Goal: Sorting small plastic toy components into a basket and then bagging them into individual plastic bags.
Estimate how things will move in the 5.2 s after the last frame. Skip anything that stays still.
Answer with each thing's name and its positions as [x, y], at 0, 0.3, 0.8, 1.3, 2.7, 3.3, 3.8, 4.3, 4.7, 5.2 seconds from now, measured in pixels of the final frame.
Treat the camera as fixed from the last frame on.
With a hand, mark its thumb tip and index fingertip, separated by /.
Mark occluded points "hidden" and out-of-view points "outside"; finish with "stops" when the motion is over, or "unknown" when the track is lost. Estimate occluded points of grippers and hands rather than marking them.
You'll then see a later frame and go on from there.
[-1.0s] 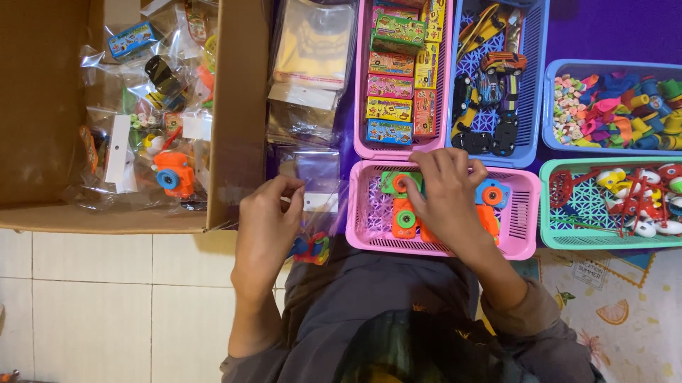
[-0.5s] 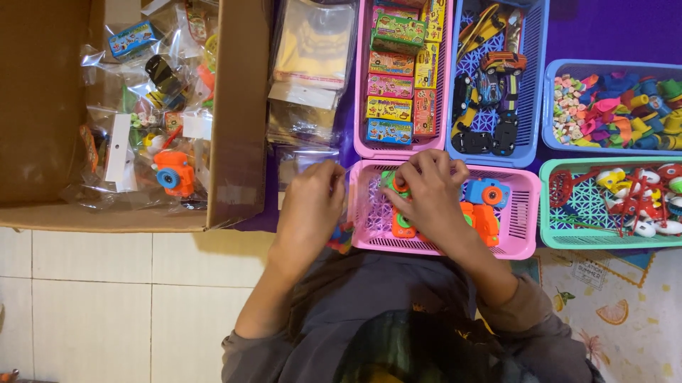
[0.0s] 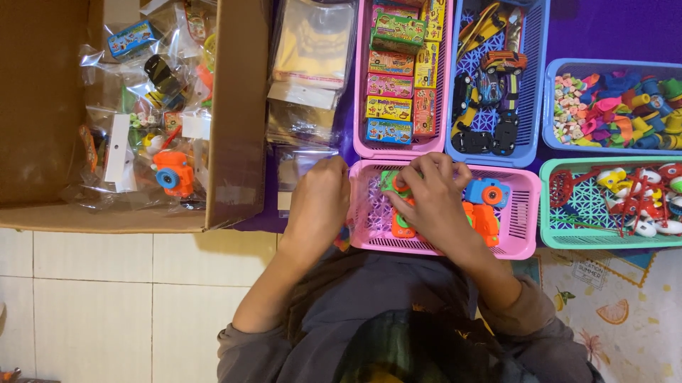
clear plastic bag of small colorful toy pieces: [345, 230] [344, 230] [356, 217] [395, 225] [411, 251] [407, 249] [394, 240] [391, 231] [385, 224] [381, 225]
left hand: [340, 180]/[343, 179] [339, 179]/[342, 179] [345, 178]/[352, 168] [365, 192]/[367, 182] [359, 221]/[368, 230] [352, 224]/[360, 231] [348, 223]/[358, 230] [355, 216]/[354, 213] [349, 208]/[353, 194] [354, 211]/[354, 211]
right hand: [390, 194]/[404, 188] [392, 195]/[404, 188] [416, 194]/[415, 164] [430, 197]/[426, 185] [447, 215]/[439, 220] [447, 216]/[435, 221] [425, 224]/[422, 218] [422, 208]/[423, 187] [413, 207]/[413, 188] [398, 213]/[395, 189]

